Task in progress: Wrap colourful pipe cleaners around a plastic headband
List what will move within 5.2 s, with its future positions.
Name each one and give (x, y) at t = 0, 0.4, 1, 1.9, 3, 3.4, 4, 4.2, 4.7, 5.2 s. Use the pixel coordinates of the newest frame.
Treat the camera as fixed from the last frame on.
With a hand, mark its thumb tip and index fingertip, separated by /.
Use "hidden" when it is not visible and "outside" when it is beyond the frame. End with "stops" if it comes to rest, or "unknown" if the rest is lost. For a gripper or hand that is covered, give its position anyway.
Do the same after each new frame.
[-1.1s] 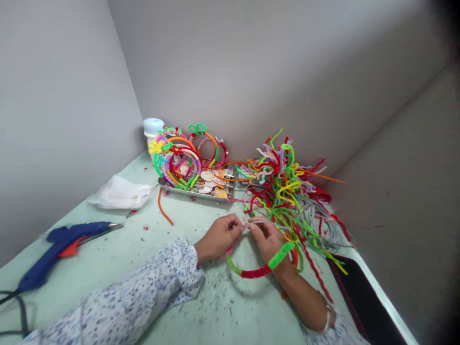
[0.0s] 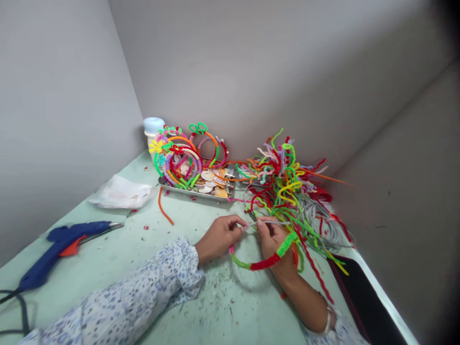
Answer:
headband wrapped in colourful pipe cleaners: (255, 266) (262, 286) (262, 288) (253, 280) (258, 281) (255, 286) (258, 294) (260, 295) (253, 294) (253, 296)
left hand: (247, 228)/(249, 229) (244, 223)/(242, 234) (246, 225)/(241, 237) (246, 228)/(242, 237) (244, 232)/(241, 238) (245, 232)/(242, 237) (240, 233)/(240, 236) stops
right hand: (261, 222)/(257, 221) (260, 223)/(256, 221) (259, 224)/(255, 222) (258, 225)/(253, 224) (256, 227)/(252, 224) (257, 227)/(252, 225) (255, 227)/(251, 225) stops

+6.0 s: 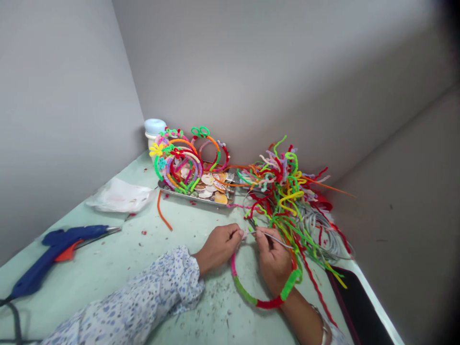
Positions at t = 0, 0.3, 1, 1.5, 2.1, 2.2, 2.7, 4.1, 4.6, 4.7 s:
headband wrapped in colourful pipe cleaners: (261, 304) (263, 307) (259, 305) (259, 303) (260, 298) (261, 299) (259, 300) (241, 299) stops
left hand: (242, 232)/(239, 244) (245, 232)/(246, 246) (247, 234)/(248, 242) (247, 234)/(247, 241) (247, 235)/(247, 238) (248, 236)/(247, 239) (248, 237)/(247, 241) (246, 239)/(246, 245) stops
right hand: (260, 234)/(257, 231) (262, 236)/(258, 232) (261, 234)/(258, 231) (260, 234)/(257, 230) (254, 232)/(250, 235) (251, 233)/(247, 236) stops

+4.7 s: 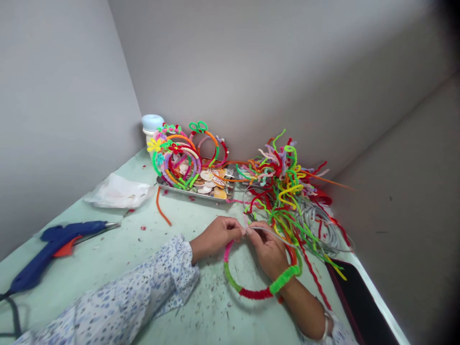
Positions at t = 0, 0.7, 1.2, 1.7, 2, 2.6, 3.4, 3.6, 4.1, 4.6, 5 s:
headband wrapped in colourful pipe cleaners: (244, 292) (247, 294) (247, 296) (247, 294) (247, 294) (246, 287) (248, 285) (247, 285) (247, 284) (248, 283) (248, 280)
left hand: (245, 233)/(243, 239) (245, 233)/(243, 238) (246, 233)/(242, 239) (245, 233)/(242, 239) (246, 234)/(242, 240) (246, 231)/(245, 229) stops

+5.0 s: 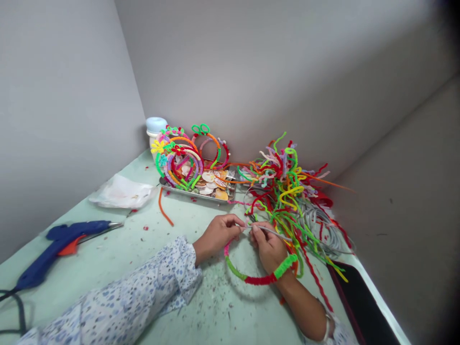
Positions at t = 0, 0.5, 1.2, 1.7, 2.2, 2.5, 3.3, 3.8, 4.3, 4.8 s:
headband wrapped in colourful pipe cleaners: (249, 280) (251, 280) (250, 281) (253, 284) (252, 286) (248, 289) (237, 283) (239, 287) stops
left hand: (245, 228)/(246, 228) (246, 228)/(247, 225) (244, 229)/(248, 229) (244, 230)/(251, 228) (243, 223)/(248, 228) (243, 220)/(241, 233) (244, 222)/(237, 230) (242, 221)/(237, 230) (240, 223)/(237, 233) (240, 225)/(238, 234)

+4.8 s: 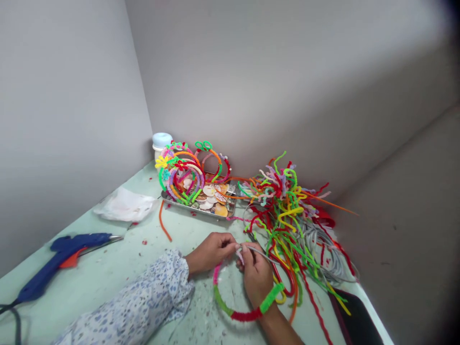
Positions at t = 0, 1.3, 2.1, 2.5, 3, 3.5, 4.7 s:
headband wrapped in colourful pipe cleaners: (236, 315) (238, 303) (236, 312) (226, 300) (223, 297) (222, 299) (220, 301)

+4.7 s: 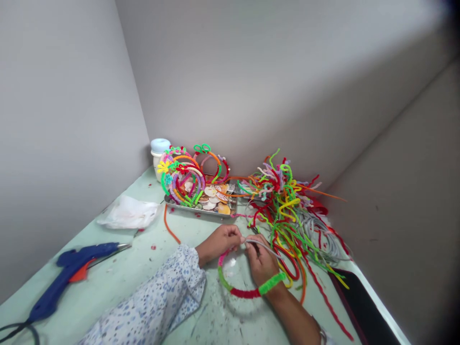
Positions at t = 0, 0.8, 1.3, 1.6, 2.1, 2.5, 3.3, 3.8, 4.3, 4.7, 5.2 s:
headband wrapped in colourful pipe cleaners: (235, 292) (224, 280) (222, 279) (222, 280) (223, 278) (223, 276) (237, 295) (245, 306) (237, 306) (232, 298) (243, 307)
left hand: (246, 239)/(241, 243) (246, 243)/(239, 246) (243, 244)/(239, 246) (244, 244)/(239, 246) (244, 244)/(238, 246) (245, 243)/(239, 245) (248, 237)/(242, 240) (249, 243)/(244, 241) stops

